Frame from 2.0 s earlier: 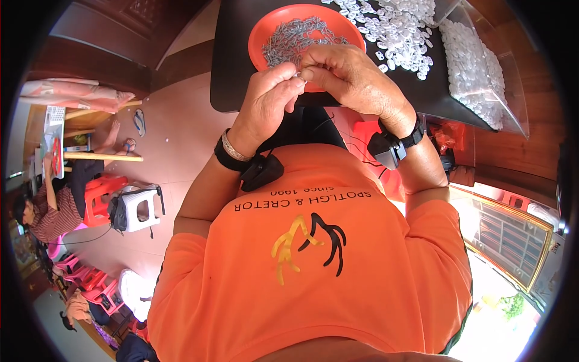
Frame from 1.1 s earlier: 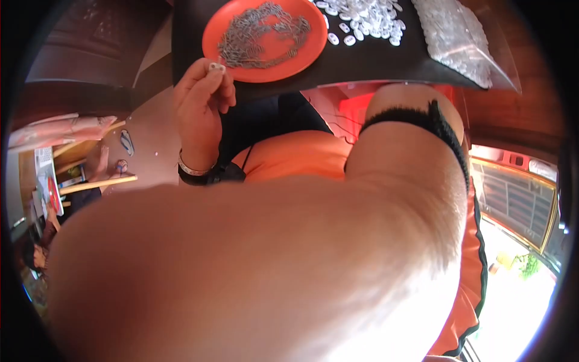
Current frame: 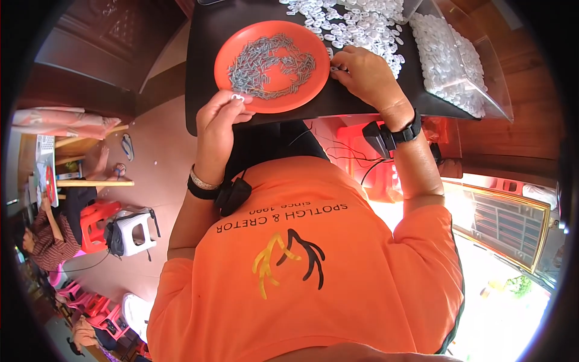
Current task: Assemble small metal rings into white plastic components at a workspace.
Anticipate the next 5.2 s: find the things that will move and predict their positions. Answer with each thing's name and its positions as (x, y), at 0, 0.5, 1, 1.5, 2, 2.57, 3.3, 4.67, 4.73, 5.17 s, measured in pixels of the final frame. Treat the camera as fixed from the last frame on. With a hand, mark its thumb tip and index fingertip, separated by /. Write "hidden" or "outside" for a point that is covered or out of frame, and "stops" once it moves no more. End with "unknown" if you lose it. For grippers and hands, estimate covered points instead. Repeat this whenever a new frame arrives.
white plastic two-hole piece: (238, 97) (222, 117) (228, 103) (256, 91) (256, 93) (259, 92) (260, 94) (276, 90) (308, 57) hidden
white plastic two-hole piece: (335, 68) (334, 52) (297, 61) (269, 74) (265, 79) (264, 84) (262, 86) (275, 89) (307, 54) hidden
left hand: (238, 98)/(250, 99) (218, 118)/(234, 118) (227, 105)/(238, 113) (256, 93)/(261, 107) (256, 94)/(264, 107) (259, 95)/(268, 105) (248, 86)/(264, 97) (254, 96)/(265, 110) (251, 96)/(264, 106) (241, 99)/(255, 107)
right hand: (337, 70)/(339, 63) (337, 57)/(337, 48) (301, 66)/(298, 59) (274, 77)/(267, 67) (270, 83)/(261, 73) (269, 91)/(258, 84) (265, 102)/(259, 78) (282, 94)/(283, 76) (311, 67)/(314, 50) (379, 19)/(380, 12)

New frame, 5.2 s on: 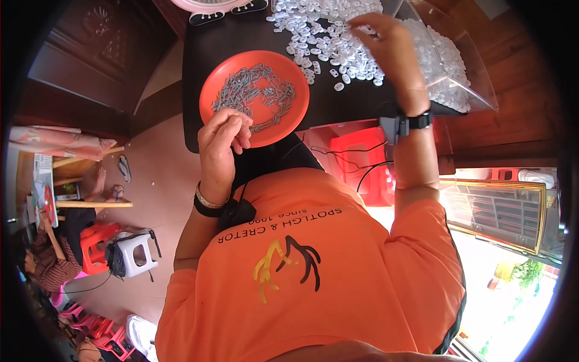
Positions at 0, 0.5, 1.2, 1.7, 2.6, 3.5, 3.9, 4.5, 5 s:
white plastic two-hole piece: hidden (322, 59) (260, 104) (252, 135) (232, 135) (244, 122) (246, 123) (249, 127) (232, 124)
right hand: (358, 29)/(358, 22) (321, 57)/(321, 56) (271, 98)/(270, 89) (262, 137)/(262, 132) (255, 98)/(256, 92) (247, 111)/(249, 117) (247, 114)/(250, 118) (245, 121)/(252, 120) (346, 73)/(345, 67)

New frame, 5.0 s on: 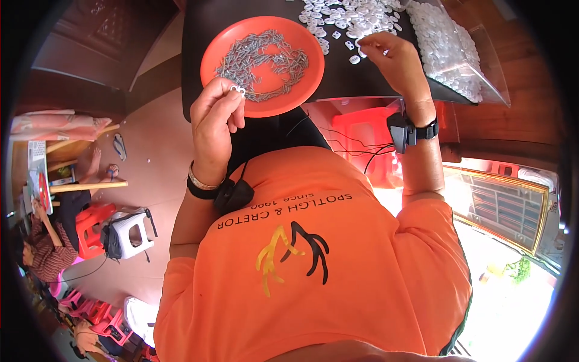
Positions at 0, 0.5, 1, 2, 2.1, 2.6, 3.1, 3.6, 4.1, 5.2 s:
white plastic two-hole piece: (238, 91) (245, 91) (248, 87) (248, 91) (248, 90) (253, 83) (257, 92) (261, 90) (265, 91) (269, 95)
white plastic two-hole piece: (359, 44) (343, 50) (261, 86) (252, 76) (251, 77) (251, 78) (256, 84) (261, 87) (265, 88) (269, 91)
left hand: (232, 90)/(238, 100) (241, 91)/(247, 102) (240, 86)/(253, 95) (245, 90)/(249, 104) (244, 90)/(249, 103) (247, 85)/(253, 97) (244, 81)/(257, 88) (243, 85)/(256, 88) (251, 87)/(260, 102) (255, 91)/(267, 100)
right hand: (363, 47)/(362, 41) (343, 51)/(340, 45) (271, 87)/(256, 79) (262, 75)/(249, 69) (260, 77)/(248, 70) (257, 91)/(248, 76) (255, 105)/(248, 78) (257, 100)/(254, 84) (263, 101)/(259, 80) (264, 113)/(272, 85)

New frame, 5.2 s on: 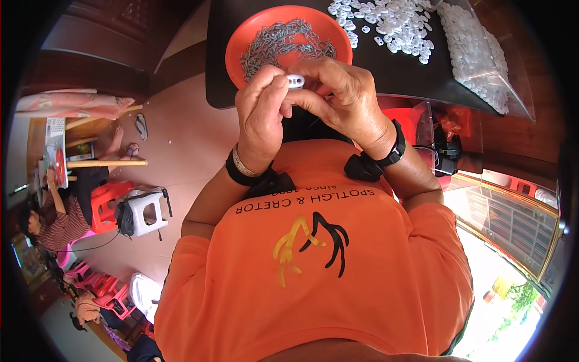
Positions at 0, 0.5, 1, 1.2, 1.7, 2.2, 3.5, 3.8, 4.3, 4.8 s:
white plastic two-hole piece: (295, 84) (293, 88) (301, 95) (298, 91) (330, 57) hidden hidden hidden hidden hidden
white plastic two-hole piece: (295, 80) (293, 82) (301, 92) (298, 89) (331, 53) hidden hidden hidden hidden hidden
white plastic two-hole piece: hidden hidden hidden hidden hidden hidden (281, 76) (285, 85) (264, 82) (261, 78)
left hand: (281, 79)/(293, 89) (277, 76)/(286, 92) (280, 87)/(292, 95) (281, 86)/(294, 95) (280, 79)/(288, 94) (290, 85)/(300, 92) (283, 77)/(295, 85) (282, 84)/(291, 97) (261, 83)/(271, 94) (256, 80)/(271, 87)
right hand: (288, 102)/(299, 74) (286, 103)/(294, 76) (292, 104)/(310, 95) (291, 103)/(305, 90) (330, 65)/(342, 45) outside (301, 88)/(297, 79) (307, 87)/(304, 80) (306, 48)/(302, 45) (306, 46)/(302, 39)

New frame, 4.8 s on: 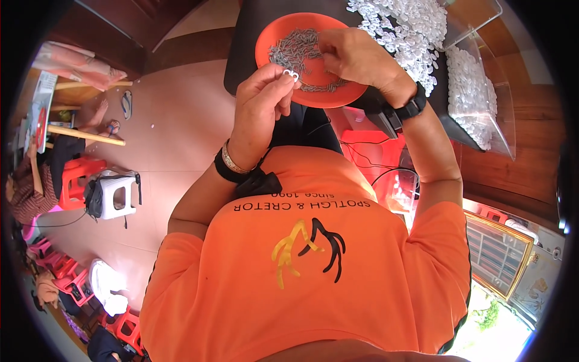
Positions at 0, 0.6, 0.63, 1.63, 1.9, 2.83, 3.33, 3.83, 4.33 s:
white plastic two-hole piece: (290, 75) (310, 78) (311, 79) (304, 81) (304, 83) (312, 75) (318, 69) stops
white plastic two-hole piece: hidden hidden hidden hidden hidden (376, 37) (331, 58) (319, 65) (318, 67)
small metal pin: hidden (322, 69) (322, 70) (310, 77) (312, 75) (317, 70) (323, 64) hidden hidden
left hand: (286, 76)/(297, 87) (311, 79)/(314, 89) (312, 80)/(315, 89) (303, 80)/(305, 94) (301, 81)/(304, 93) (310, 73)/(313, 86) (316, 68)/(316, 83) (314, 73)/(315, 85) (310, 64)/(317, 80)
right hand: (330, 58)/(328, 50) (333, 63)/(325, 68) (332, 65)/(324, 70) (354, 59)/(353, 57) (378, 49)/(375, 43) (384, 39)/(376, 32) (342, 59)/(331, 51) (330, 70)/(321, 59) (319, 84)/(319, 65)

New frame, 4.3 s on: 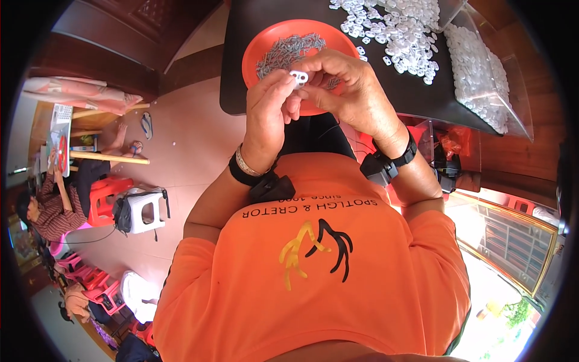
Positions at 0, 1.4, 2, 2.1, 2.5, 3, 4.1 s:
white plastic two-hole piece: (299, 81) (483, 53) hidden hidden hidden hidden hidden
white plastic two-hole piece: (299, 76) (484, 50) hidden hidden hidden hidden hidden
white plastic two-hole piece: hidden hidden (328, 28) (326, 30) (347, 25) (339, 32) (302, 74)
left hand: (290, 75)/(302, 89) (271, 86)/(281, 82) (226, 103)/(242, 101) (220, 106)/(236, 102) (241, 88)/(255, 88) (270, 69)/(275, 68) (303, 76)/(303, 86)
right hand: (302, 92)/(299, 74) (467, 28)/(475, 18) (336, 26)/(327, 18) (328, 34)/(319, 26) (359, 34)/(351, 28) (343, 33)/(335, 28) (307, 68)/(303, 65)

